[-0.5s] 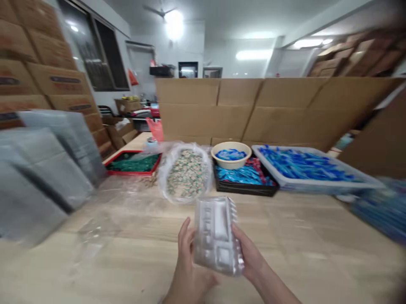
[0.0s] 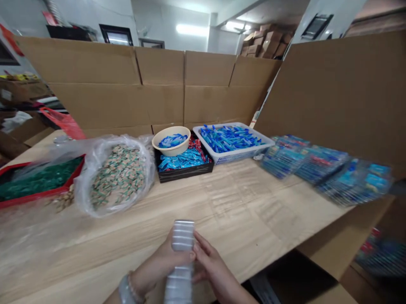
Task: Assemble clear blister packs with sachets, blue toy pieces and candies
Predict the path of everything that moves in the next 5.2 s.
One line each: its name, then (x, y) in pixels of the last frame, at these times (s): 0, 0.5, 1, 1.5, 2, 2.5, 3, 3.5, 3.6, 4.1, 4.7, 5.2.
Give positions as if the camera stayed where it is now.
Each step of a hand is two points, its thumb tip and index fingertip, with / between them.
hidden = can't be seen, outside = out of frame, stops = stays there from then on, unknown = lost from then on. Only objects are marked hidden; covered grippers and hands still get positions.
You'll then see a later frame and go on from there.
stack of clear blister trays: (181, 260) (196, 266) (192, 245) (193, 248) (165, 246) (155, 237) (146, 234) (145, 244) (150, 249) (136, 299) outside (145, 274)
clear blister tray: hidden hidden (249, 247) (252, 238) (249, 240) stops
clear blister tray: hidden hidden hidden hidden hidden (182, 236) (174, 219) (174, 210) (185, 197) stops
clear blister tray: hidden hidden hidden hidden hidden hidden hidden hidden (178, 228) (192, 219) stops
clear blister tray: hidden hidden hidden hidden hidden hidden hidden hidden hidden hidden (178, 286) (205, 263)
left hand: (197, 255)/(197, 238) (212, 260)/(206, 243) (206, 234)/(198, 221) (212, 238)/(203, 226) (181, 235)/(180, 223) (165, 225)/(158, 210) (160, 222)/(160, 217) (162, 233)/(164, 227) (162, 239)/(164, 225) (160, 282)/(163, 253) outside/(165, 256) (142, 246)/(151, 256)
right hand: (195, 244)/(192, 231) (204, 248)/(209, 258) (274, 259)/(274, 268) (255, 247)/(258, 238) (180, 219)/(183, 223) (184, 210)/(187, 215) (168, 209)/(174, 212) (154, 224)/(161, 225) (170, 230)/(176, 234) (193, 248)/(198, 254) (177, 283)/(186, 294) (225, 272)/(229, 279)

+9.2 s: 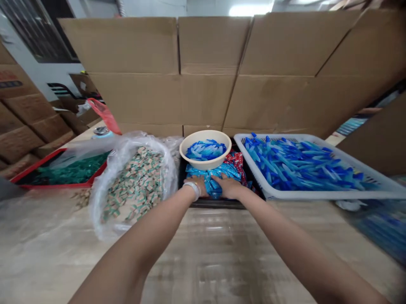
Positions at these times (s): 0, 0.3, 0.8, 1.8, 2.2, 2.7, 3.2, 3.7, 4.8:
bunch of blue sachets: (211, 184) (197, 170) (217, 178) (270, 239) (309, 269) outside outside outside outside
blue sachet: hidden hidden (316, 210) (323, 224) stops
blue sachet: hidden hidden hidden hidden (339, 251) outside (386, 279) (363, 280) (363, 280)
left hand: (211, 196)/(203, 177) (204, 174)/(202, 170) (229, 180)/(225, 175) (283, 243)/(277, 234) (341, 274)/(326, 265) outside outside outside outside
right hand: (221, 195)/(213, 178) (227, 176)/(224, 172) (336, 214)/(330, 210) unknown

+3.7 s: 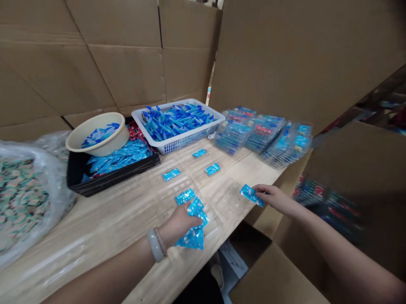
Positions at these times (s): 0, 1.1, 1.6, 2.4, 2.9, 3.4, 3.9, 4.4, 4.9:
bunch of blue sachets: (194, 225) (205, 221) (69, 268) (77, 295) hidden hidden hidden hidden hidden
blue sachet: (252, 195) (239, 194) stops
blue sachet: hidden (212, 235) (212, 222) stops
blue sachet: hidden hidden hidden hidden (48, 297) (58, 293) (69, 276) (69, 276) hidden
blue sachet: hidden hidden hidden hidden (111, 277) (154, 289) (144, 281) hidden hidden
left hand: (204, 219)/(203, 212) (206, 212)/(206, 210) (83, 242)/(84, 251) (78, 301)/(82, 288) (43, 299)/(43, 291) outside/(70, 297) outside/(84, 278) (14, 284)/(40, 274) (111, 155)/(113, 154)
right hand: (252, 191)/(249, 192) (211, 250)/(217, 257) unknown

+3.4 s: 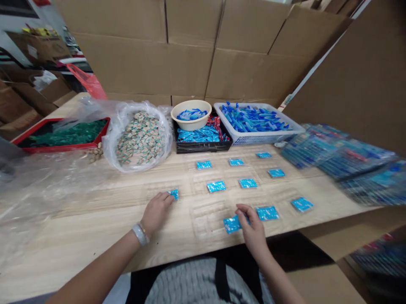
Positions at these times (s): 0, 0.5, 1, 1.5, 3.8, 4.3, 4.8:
blue sachet: (233, 224) (221, 217) stops
bunch of blue toy pens: hidden hidden hidden hidden (231, 107) (230, 128) (230, 154)
left hand: (172, 203)/(176, 201) (174, 202)/(184, 196) (171, 176)/(175, 178) (206, 128)/(206, 128) (239, 100)/(241, 101) unknown
right hand: (238, 210)/(237, 207) (223, 237)/(215, 225) (221, 177)/(221, 180) (226, 120)/(225, 117) unknown

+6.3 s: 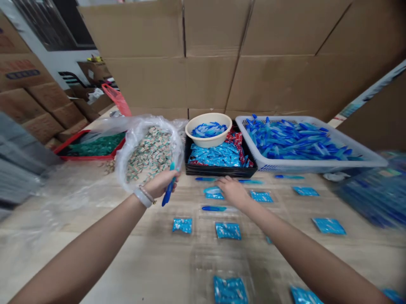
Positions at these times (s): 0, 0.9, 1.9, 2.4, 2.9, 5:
bunch of blue toy pens: (169, 187) (226, 247) hidden hidden hidden hidden
blue toy pen: hidden (275, 298) (282, 262) stops
blue toy pen: hidden hidden hidden hidden (388, 146) (319, 224)
left hand: (178, 177)/(178, 180) (229, 257)/(233, 241) (286, 154)/(284, 149) unknown
right hand: (224, 192)/(216, 186) (286, 302)/(271, 279) (298, 154)/(296, 150) (292, 152)/(289, 149) (392, 132)/(368, 136) unknown

